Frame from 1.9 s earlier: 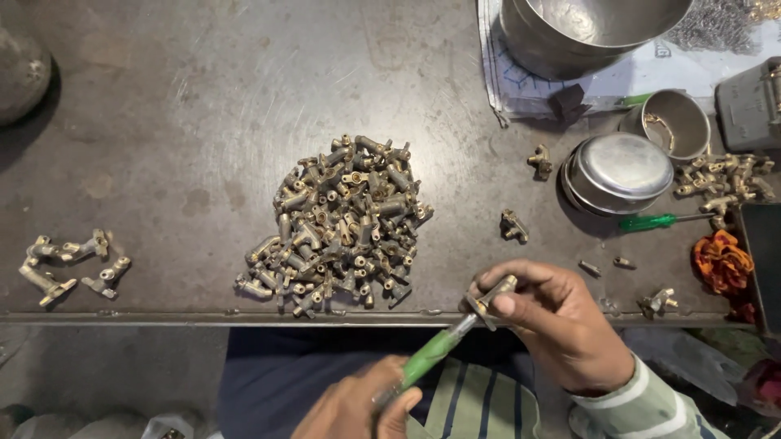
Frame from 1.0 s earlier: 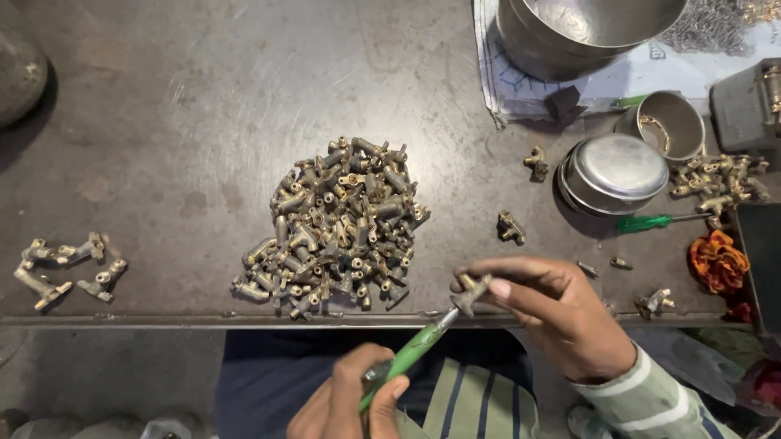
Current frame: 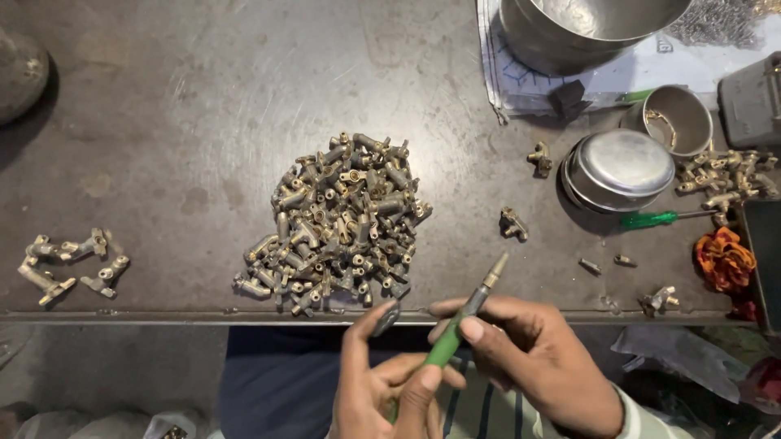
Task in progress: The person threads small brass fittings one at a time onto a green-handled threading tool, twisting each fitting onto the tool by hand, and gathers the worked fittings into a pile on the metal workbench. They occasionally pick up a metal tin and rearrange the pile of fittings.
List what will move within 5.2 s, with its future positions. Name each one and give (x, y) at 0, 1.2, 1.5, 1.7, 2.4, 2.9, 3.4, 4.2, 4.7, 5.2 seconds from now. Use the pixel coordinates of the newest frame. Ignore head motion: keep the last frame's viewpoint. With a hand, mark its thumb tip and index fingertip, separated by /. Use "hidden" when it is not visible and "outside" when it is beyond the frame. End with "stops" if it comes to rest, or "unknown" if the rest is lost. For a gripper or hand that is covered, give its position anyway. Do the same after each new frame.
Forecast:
green-handled threading tool: (442, 350) (525, 380) (517, 376) (461, 334) (440, 313) (412, 341) (411, 336) (434, 329) (440, 354) (424, 348)
brass valve fitting: hidden (547, 355) (536, 345) (504, 308) (502, 258) (489, 282) (481, 271) (491, 278) (517, 253) (492, 292)
left hand: (429, 359)/(389, 306) (433, 362)/(440, 301) (449, 367)/(429, 305) (460, 370)/(406, 299) (404, 346)/(410, 319) (385, 361)/(384, 340) (387, 358)/(370, 342) (430, 349)/(404, 322) (415, 361)/(419, 333) (410, 357)/(396, 328)
right hand: (469, 330)/(439, 318) (500, 353)/(481, 314) (494, 343)/(472, 308) (463, 309)/(456, 286) (518, 249)/(497, 231) (506, 280)/(489, 276) (517, 281)/(491, 249) (511, 274)/(497, 265) (550, 248)/(521, 245) (504, 287)/(491, 278)

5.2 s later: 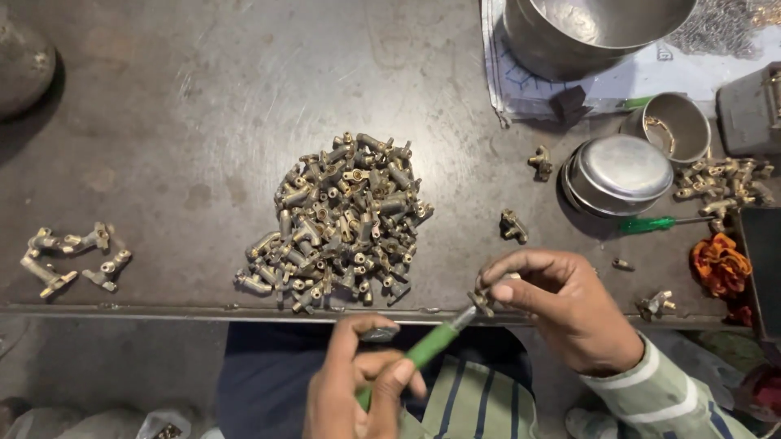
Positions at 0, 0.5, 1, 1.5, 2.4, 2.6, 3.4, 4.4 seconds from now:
green-handled threading tool: (421, 351) (441, 369) (436, 351) (413, 344) (397, 349) (394, 353) (365, 352) (397, 353)
brass valve fitting: (489, 295) (506, 287) (495, 294) hidden hidden hidden hidden hidden
brass valve fitting: (512, 226) (512, 226) (512, 226) (512, 226) (512, 180) (511, 162) (503, 168) (503, 168)
brass valve fitting: (539, 162) (539, 162) (539, 162) (539, 162) (535, 154) (534, 153) (521, 149) (521, 149)
brass valve fitting: hidden hidden hidden (401, 207) (401, 207) (401, 207) (392, 208) (447, 286)
left hand: (406, 360)/(393, 331) (412, 370)/(418, 341) (420, 369)/(412, 335) (410, 353)/(385, 309) (389, 356)/(361, 324) (388, 358)/(356, 324) (358, 362)/(326, 335) (387, 381)/(368, 349)
right hand: (502, 291)/(489, 281) (524, 277)/(503, 264) (511, 295)/(494, 279) (578, 208)/(567, 195) (521, 193)/(524, 170) (520, 168)/(532, 143) (414, 206)/(424, 201) (473, 303)/(467, 292)

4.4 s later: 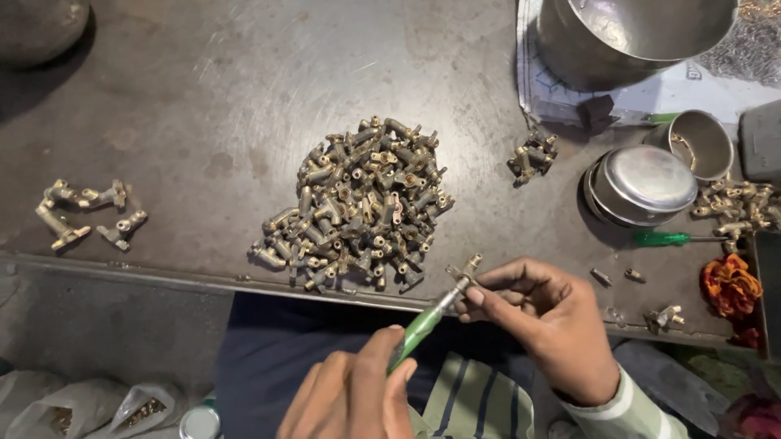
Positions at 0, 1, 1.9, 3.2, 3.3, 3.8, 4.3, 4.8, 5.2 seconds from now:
green-handled threading tool: (411, 337) (337, 380) (433, 376) (543, 378) (538, 384) (537, 396) (533, 394) (506, 360) (405, 326)
brass valve fitting: (465, 276) (390, 324) (482, 356) (567, 350) (568, 356) (537, 350) (508, 345) (479, 339) (528, 265)
left hand: (399, 363)/(383, 329) (340, 385)/(315, 368) (415, 358)/(425, 321) (440, 367)/(434, 294) (441, 362)/(444, 299) (419, 358)/(459, 304) (446, 365)/(466, 310) (471, 380)/(427, 297) (390, 336)/(368, 314)
right hand: (486, 296)/(480, 285) (448, 322)/(439, 295) (461, 338)/(434, 324) (525, 337)/(501, 300) (522, 348)/(495, 316) (522, 363)/(496, 335) (517, 360)/(489, 333) (498, 320)/(475, 295) (541, 260)/(509, 244)

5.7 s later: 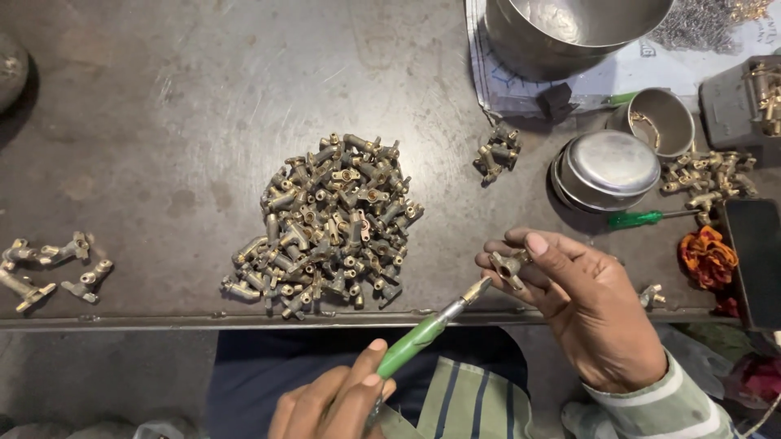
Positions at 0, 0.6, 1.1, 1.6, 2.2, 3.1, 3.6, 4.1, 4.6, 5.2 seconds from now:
green-handled threading tool: (405, 348) (487, 358) (520, 374) (515, 364) (394, 322) (402, 344) (427, 354) (413, 337) (425, 346) (416, 339)
brass valve fitting: (509, 265) hidden hidden hidden (472, 289) (473, 289) (489, 279) (479, 269) stops
left hand: (369, 390)/(365, 375) (447, 380)/(397, 308) (446, 365)/(434, 282) (441, 367)/(422, 287) (387, 341)/(361, 311) (379, 354)/(364, 329) (397, 368)/(385, 333) (390, 364)/(384, 343) (404, 364)/(396, 325) (404, 358)/(391, 327)
right hand: (543, 241)/(510, 241) (483, 312)/(454, 293) (498, 334)/(476, 299) (503, 322)/(465, 302) (478, 276)/(456, 258) (496, 274)/(475, 255) (503, 275)/(486, 246) (499, 266)/(480, 257) (499, 259)/(478, 251) (501, 269)/(480, 261)

